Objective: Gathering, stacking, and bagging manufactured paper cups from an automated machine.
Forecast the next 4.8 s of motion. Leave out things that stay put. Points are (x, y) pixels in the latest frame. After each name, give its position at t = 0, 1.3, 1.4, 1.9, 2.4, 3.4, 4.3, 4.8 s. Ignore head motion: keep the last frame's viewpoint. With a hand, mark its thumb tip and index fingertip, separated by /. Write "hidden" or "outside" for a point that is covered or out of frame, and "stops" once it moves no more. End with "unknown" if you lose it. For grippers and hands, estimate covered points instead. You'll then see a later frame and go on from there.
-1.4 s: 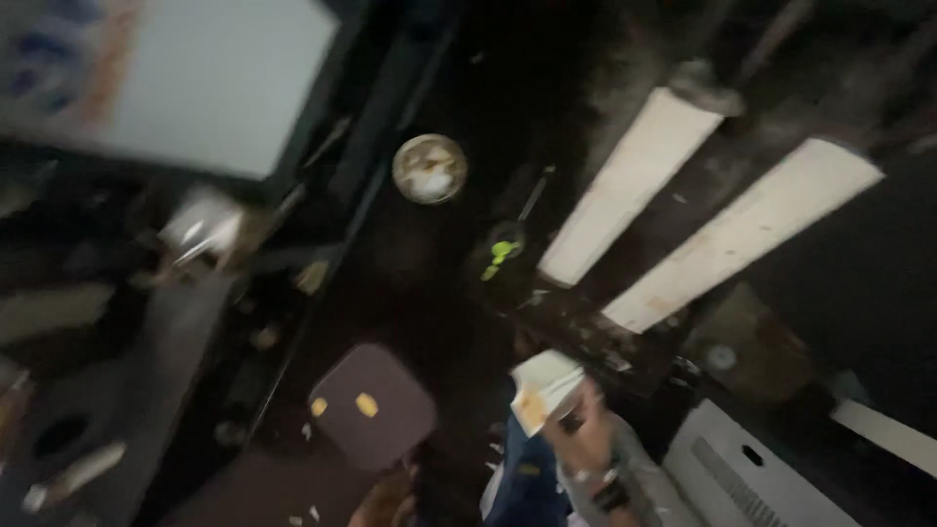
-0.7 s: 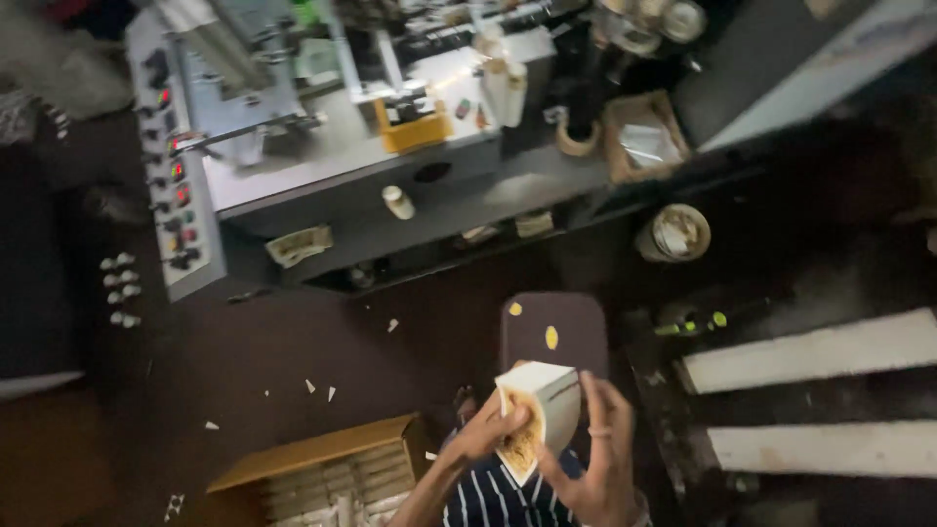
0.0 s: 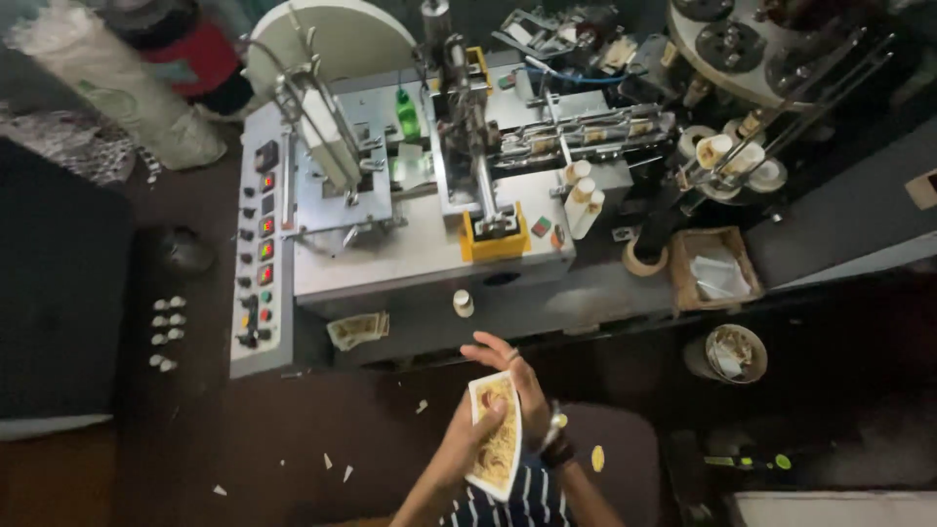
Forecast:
stack of printed paper cup blanks: (495, 432) (391, 247) (382, 244) (355, 255) (374, 261) (424, 230) (436, 226) (418, 225)
left hand: (497, 401)/(504, 396) (397, 254)/(374, 221) (388, 241)/(381, 227) (388, 251)/(404, 260) (384, 241)/(402, 246) (433, 231)/(424, 214) (410, 249)/(419, 250) (391, 235)/(396, 208)
right hand: (519, 368)/(484, 336) (431, 280)/(415, 281) (430, 275)/(423, 280) (329, 206)/(350, 185) (356, 162)/(337, 180) (469, 279)/(459, 272) (434, 246)/(454, 222) (406, 247)/(431, 228)

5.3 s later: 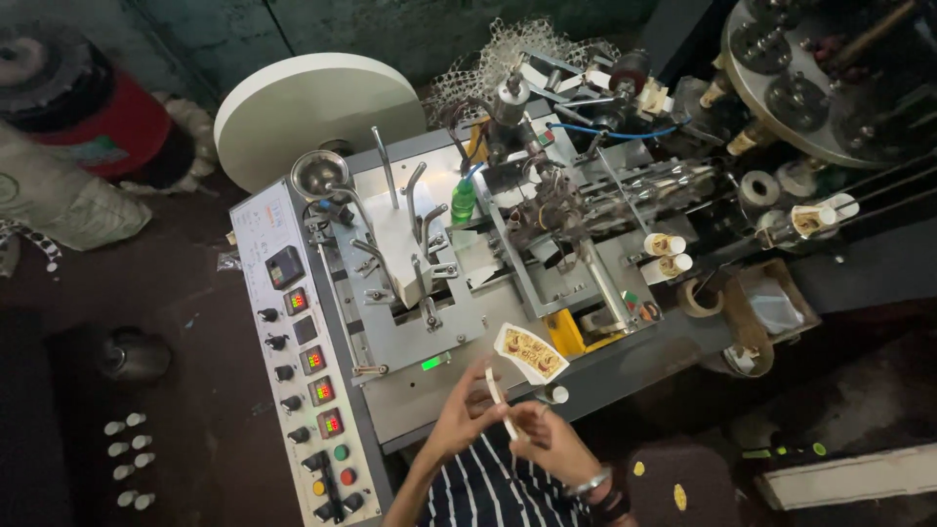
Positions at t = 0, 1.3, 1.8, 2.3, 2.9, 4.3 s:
stack of printed paper cup blanks: (501, 403) (513, 353) (481, 384) (491, 414) (491, 404) (481, 410)
left hand: (504, 406)/(491, 361) (424, 413)/(400, 382) (489, 407)/(465, 352) (489, 414)/(478, 362) (499, 429)/(481, 362) (471, 422)/(458, 352)
right hand: (510, 445)/(512, 412) (520, 377)/(527, 351) (497, 426)/(502, 388) (501, 469)/(501, 412) (504, 442)/(504, 415) (515, 431)/(511, 393)

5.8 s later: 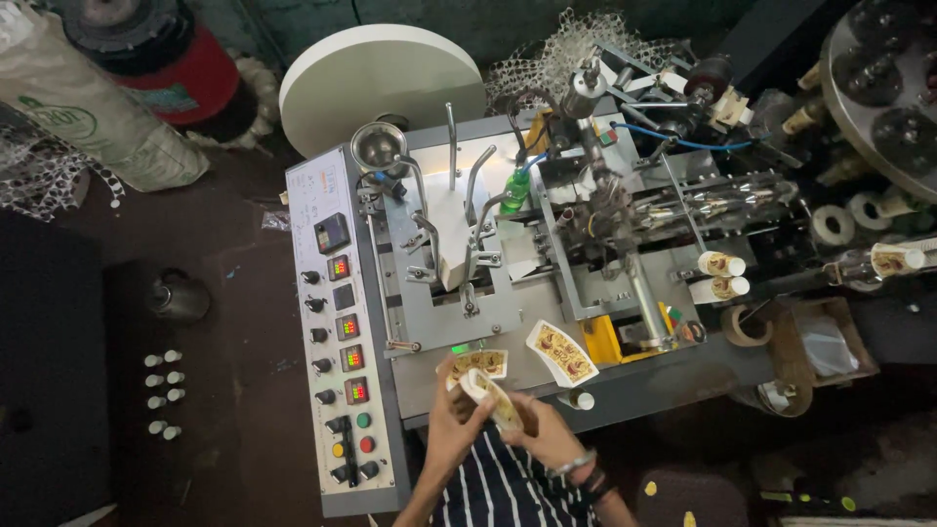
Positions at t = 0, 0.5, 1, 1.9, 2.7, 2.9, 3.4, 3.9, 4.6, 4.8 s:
stack of printed paper cup blanks: (492, 398) (446, 410) (484, 378) (525, 375) (481, 393) (478, 373) (553, 351) (538, 389) (480, 390) (478, 370)
left hand: (490, 399)/(457, 358) (437, 399)/(412, 374) (477, 391)/(463, 361) (509, 402)/(483, 347) (477, 403)/(467, 373) (467, 398)/(450, 361) (466, 399)/(441, 359) (533, 395)/(525, 354) (484, 397)/(470, 366) (467, 394)/(448, 357)
right hand: (502, 433)/(507, 397) (490, 406)/(505, 365) (503, 398)/(503, 366) (537, 402)/(544, 375) (498, 412)/(504, 387) (506, 381)/(498, 343) (559, 376)/(574, 348) (538, 408)/(544, 374) (502, 410)/(505, 382) (507, 376)/(499, 339)

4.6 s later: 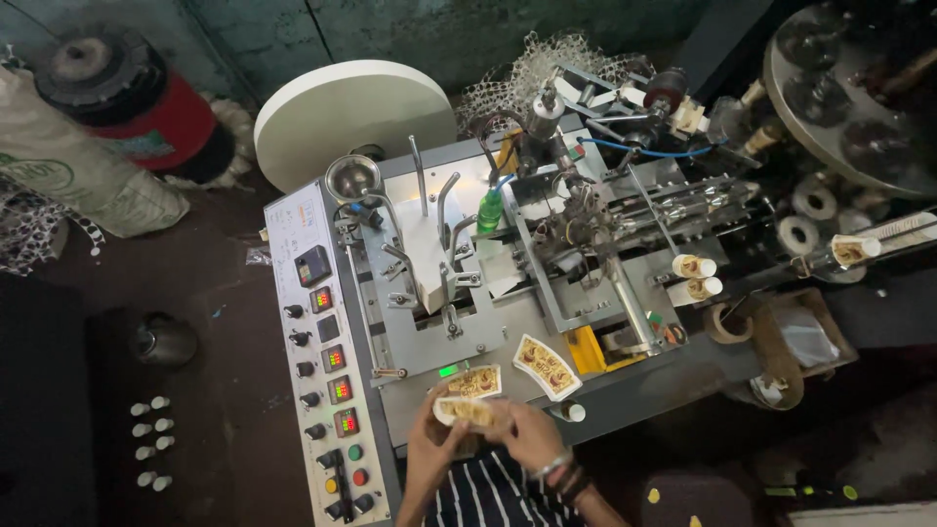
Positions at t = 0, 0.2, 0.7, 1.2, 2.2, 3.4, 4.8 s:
stack of printed paper cup blanks: (466, 413) (463, 393) (545, 363) (501, 426) (466, 395) (510, 419) (543, 373)
left hand: (469, 419)/(454, 389) (454, 418)/(432, 381) (455, 423)/(430, 385) (502, 425)/(488, 373) (457, 424)/(434, 388) (501, 417)/(494, 386) (493, 420)/(472, 378)
right hand: (490, 431)/(492, 403) (494, 397)/(483, 360) (551, 389)/(566, 360) (507, 476)/(510, 425) (490, 408)/(483, 369) (511, 440)/(508, 403) (540, 396)/(551, 371)

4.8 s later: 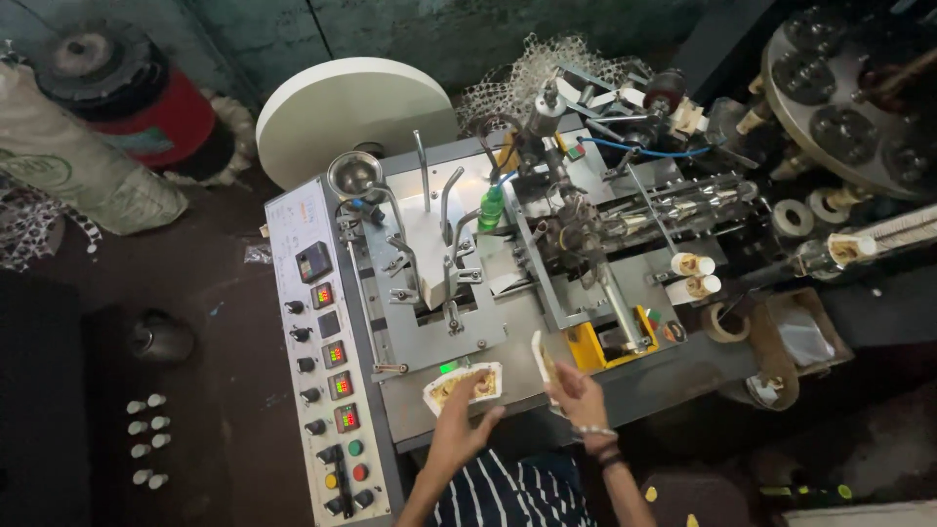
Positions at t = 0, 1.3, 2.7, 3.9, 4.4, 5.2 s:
stack of printed paper cup blanks: (548, 366) (482, 426) (493, 403) (523, 407) (532, 382) (503, 430)
left hand: (499, 409)/(479, 368) (484, 418)/(479, 395) (477, 420)/(476, 378) (504, 420)/(510, 376) (562, 417)/(563, 378) (480, 366)/(497, 356)
right hand: (544, 388)/(556, 364) (498, 456)/(499, 434) (503, 423)/(498, 372) (533, 434)/(551, 388) (525, 441)/(528, 425) (518, 463)/(528, 420)

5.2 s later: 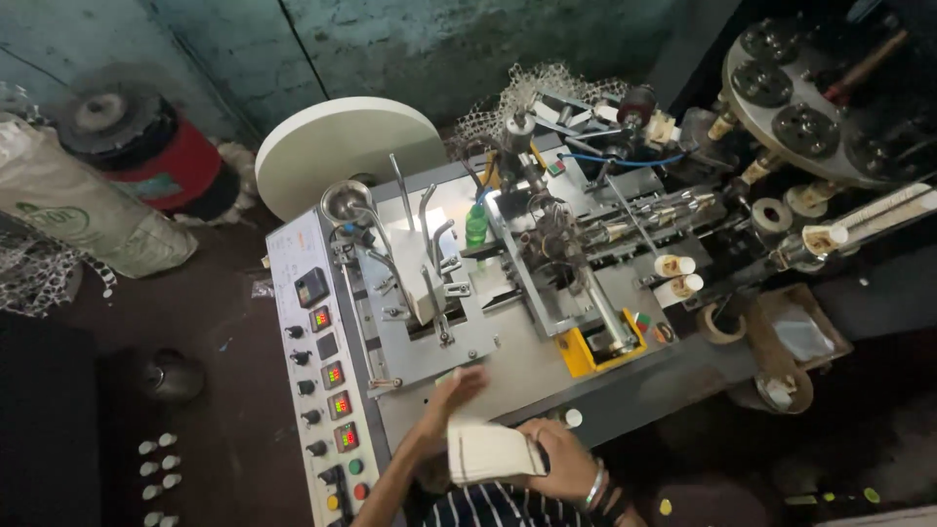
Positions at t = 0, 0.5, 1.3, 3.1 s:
stack of printed paper cup blanks: (493, 451) (499, 404) (498, 426) (384, 254)
left hand: (467, 388)/(485, 378) (487, 431)/(485, 388) (478, 436)/(482, 396) (480, 241)/(444, 211)
right hand: (510, 482)/(518, 438) (524, 430)/(521, 381) (547, 405)/(523, 413) unknown

